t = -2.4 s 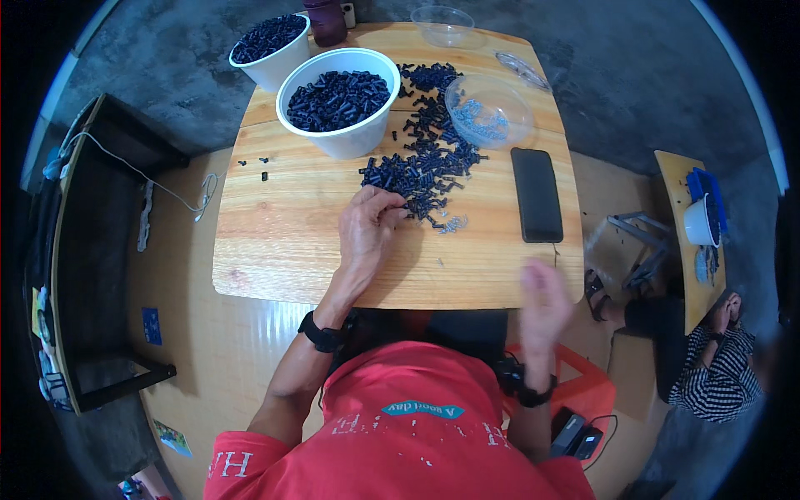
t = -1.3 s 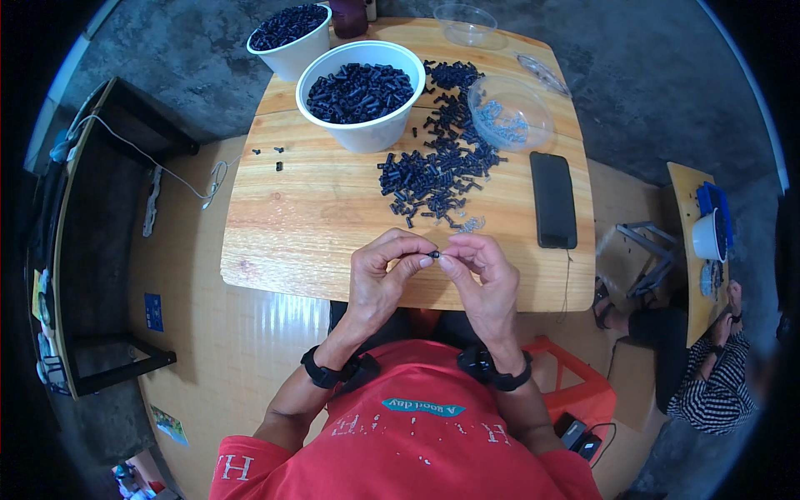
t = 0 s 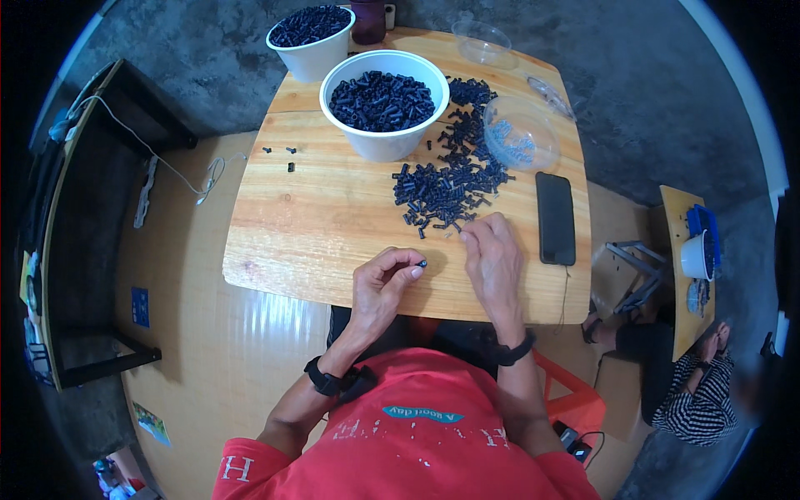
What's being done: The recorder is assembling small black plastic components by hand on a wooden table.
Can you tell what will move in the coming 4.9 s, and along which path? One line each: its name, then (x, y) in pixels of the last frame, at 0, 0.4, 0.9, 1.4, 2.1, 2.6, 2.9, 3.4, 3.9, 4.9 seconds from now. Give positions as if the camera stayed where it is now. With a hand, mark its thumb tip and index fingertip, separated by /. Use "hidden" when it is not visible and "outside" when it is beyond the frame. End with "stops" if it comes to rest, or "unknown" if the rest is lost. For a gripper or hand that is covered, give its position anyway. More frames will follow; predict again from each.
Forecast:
black plastic cord-lock barrel: (422, 264) (431, 257) (433, 254) (442, 263) (445, 281) (453, 276) (447, 275) (450, 288) (464, 299) hidden
small black plastic plunger: hidden (461, 224) (470, 232) (451, 267) (450, 281) hidden hidden hidden hidden hidden
left hand: (418, 271)/(421, 262) (428, 266)/(431, 256) (430, 261)/(431, 252) (435, 268)/(440, 257) (436, 281)/(443, 274) (445, 282)/(449, 268) (437, 282)/(443, 270) (438, 293)/(448, 278) (455, 302)/(466, 291) (408, 209)/(421, 193)
right hand: (468, 236)/(470, 231) (468, 231)/(469, 224) (471, 238)/(473, 227) (457, 273)/(455, 265) (456, 284)/(451, 277) (461, 275)/(458, 273) (456, 272)/(454, 273) (459, 285)/(436, 283) (467, 300)/(452, 296) (594, 298)/(596, 292)

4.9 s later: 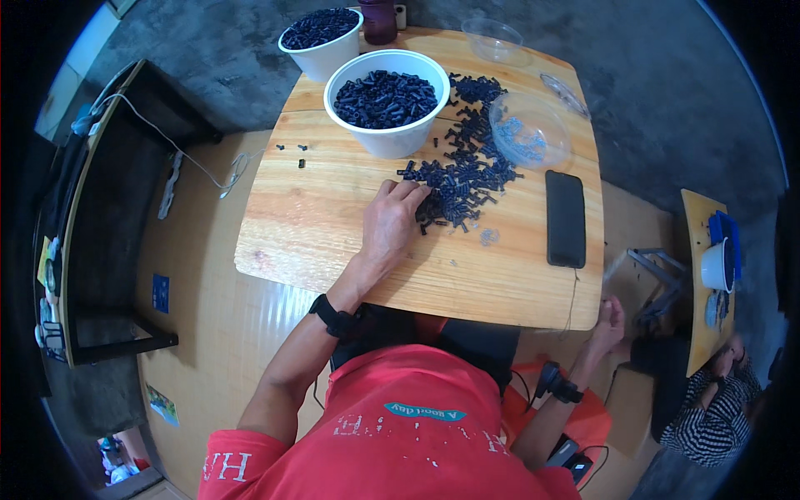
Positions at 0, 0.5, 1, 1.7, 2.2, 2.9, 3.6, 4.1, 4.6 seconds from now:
black plastic cord-lock barrel: hidden (417, 204) (415, 235) (430, 242) (432, 252) (432, 270) (433, 286) (427, 298) (427, 299)
left hand: (413, 205)/(426, 189) (412, 208)/(413, 196) (411, 239)/(415, 223) (420, 243)/(424, 229) (428, 260)/(429, 239) (426, 289)/(434, 277) (422, 287)/(431, 279) (417, 302)/(427, 292) (422, 305)/(431, 295)
right hand: (607, 304)/(610, 297) (464, 273)/(466, 264) (465, 260)/(464, 256) (454, 254)/(461, 244) (446, 255)/(453, 246) (439, 291)/(442, 284) (446, 292)/(447, 282) (435, 306)/(438, 296) (429, 304)/(432, 291)

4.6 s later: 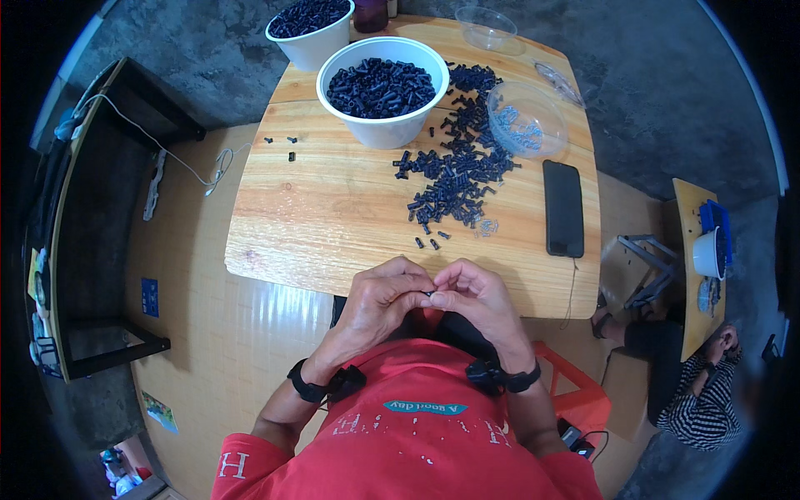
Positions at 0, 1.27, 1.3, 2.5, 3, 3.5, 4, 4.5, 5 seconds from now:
black plastic cord-lock barrel: (429, 294) (410, 256) (411, 257) (423, 275) (434, 260) (439, 264) (438, 270) (438, 272) (436, 276)
small black plastic plunger: hidden (427, 254) (427, 257) (428, 277) (450, 274) (448, 266) hidden hidden hidden
left hand: (424, 300)/(433, 289) (409, 265)/(409, 254) (411, 265)/(411, 253) (415, 279)/(424, 270) (432, 267)/(436, 258) (435, 270)/(439, 262) (430, 275)/(437, 267) (430, 279)/(433, 269) (422, 279)/(433, 270)
right hand: (432, 298)/(433, 285) (436, 262)/(434, 249) (435, 267)/(433, 254) (448, 278)/(438, 274) (456, 284)/(456, 276) (458, 272)/(459, 266) (456, 273)/(454, 268) (449, 276)/(448, 265) (446, 276)/(439, 270)

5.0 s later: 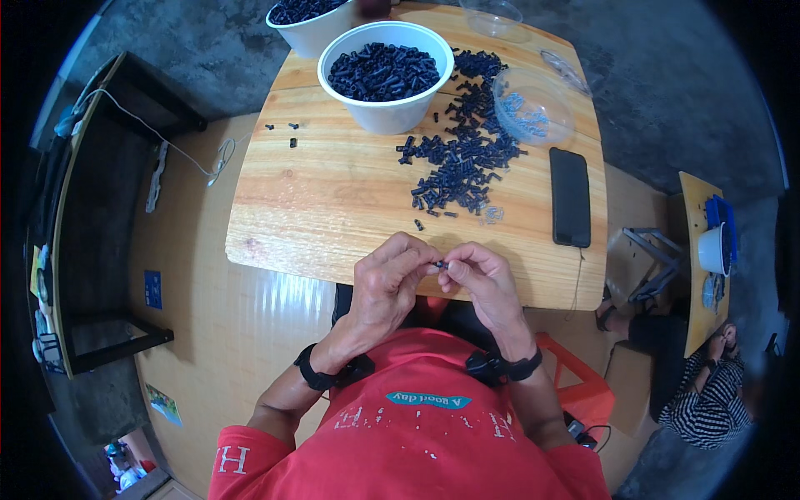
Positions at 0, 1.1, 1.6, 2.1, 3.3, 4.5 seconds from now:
black plastic cord-lock barrel: (440, 264) (437, 277) (438, 280) (429, 262) (458, 316) hidden
left hand: (426, 267)/(437, 257) (424, 279)/(436, 267) (431, 286)/(439, 275) (418, 266)/(423, 255) (446, 319)/(460, 305) (409, 189)/(408, 184)
right hand: (450, 264)/(444, 257) (449, 273)/(427, 276) (444, 287)/(441, 283) (441, 264)/(439, 260) (461, 316)/(439, 312) (604, 278)/(610, 267)

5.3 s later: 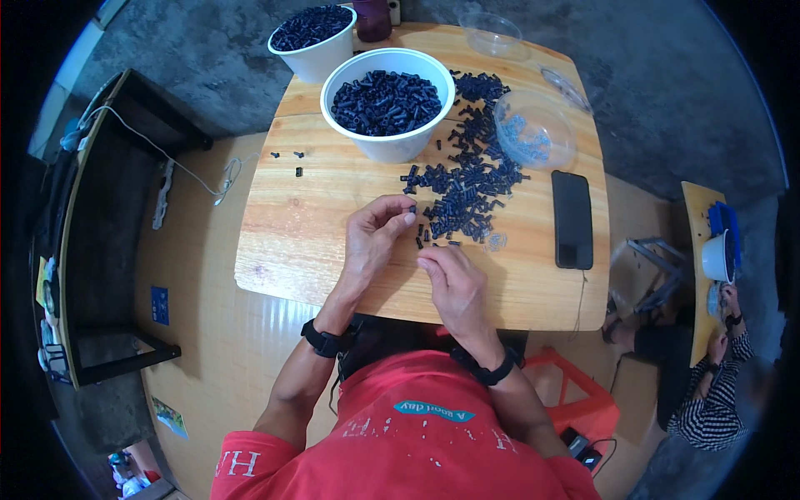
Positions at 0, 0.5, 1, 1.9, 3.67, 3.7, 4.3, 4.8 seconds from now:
black plastic cord-lock barrel: (411, 210) (415, 234) (434, 258) (437, 270) (425, 267) (429, 268) (435, 278) (443, 285)
left hand: (412, 217)/(412, 202) (411, 241)/(415, 225) (421, 255)/(426, 246) (433, 272)/(432, 262) (421, 275)/(424, 262) (424, 276)/(427, 264) (426, 282)/(434, 273) (427, 287)/(440, 279)
right hand: (423, 262)/(425, 257) (441, 261)/(442, 252) (456, 270)/(454, 260) (450, 276)/(452, 269) (444, 276)/(442, 267) (446, 277)/(444, 269) (447, 279)/(446, 276) (455, 278)/(448, 281)

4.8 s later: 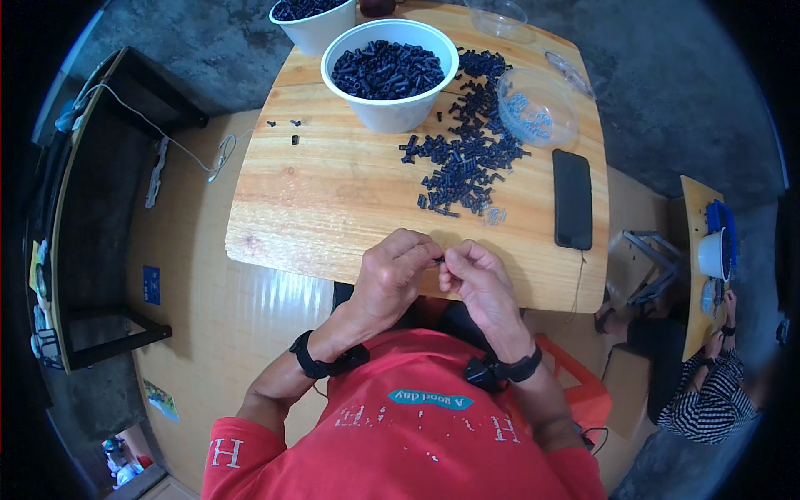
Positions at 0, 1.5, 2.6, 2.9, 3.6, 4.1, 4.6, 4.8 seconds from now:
black plastic cord-lock barrel: (440, 259) (447, 259) (477, 285) hidden hidden hidden hidden hidden
small black plastic plunger: hidden hidden hidden hidden hidden (450, 220) (463, 225) (467, 223)
left hand: (423, 260)/(438, 251) (441, 265)/(444, 254) (460, 291)/(477, 277) (408, 221)/(411, 200) (436, 200)/(433, 190) (437, 203)/(436, 193) (424, 199)/(426, 189) (425, 215)/(428, 202)
right hand: (452, 252)/(445, 255) (462, 248)/(437, 250) (494, 280)/(468, 275) (599, 294)/(598, 277) (629, 296)/(639, 290) (460, 230)/(460, 219) (467, 230)/(468, 221) (470, 232)/(471, 219)

